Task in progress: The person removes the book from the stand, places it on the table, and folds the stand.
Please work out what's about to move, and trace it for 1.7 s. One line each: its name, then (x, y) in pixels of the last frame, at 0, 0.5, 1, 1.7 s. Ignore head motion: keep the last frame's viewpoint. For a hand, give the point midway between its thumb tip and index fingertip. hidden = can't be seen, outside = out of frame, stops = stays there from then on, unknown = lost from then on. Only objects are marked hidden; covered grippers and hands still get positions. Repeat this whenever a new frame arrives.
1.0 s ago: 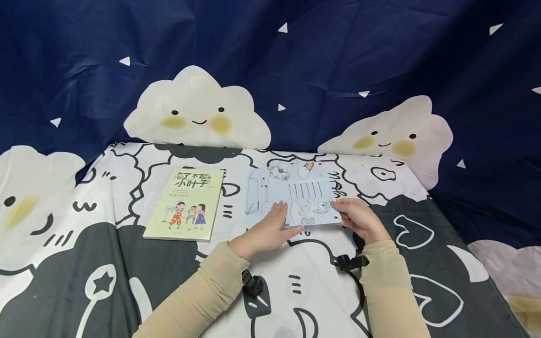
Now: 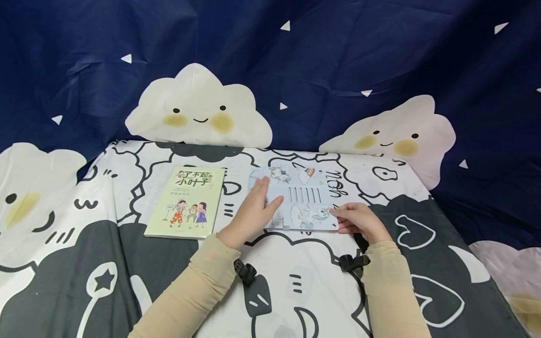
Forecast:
left hand: (281, 188) (273, 199) (279, 204) unknown

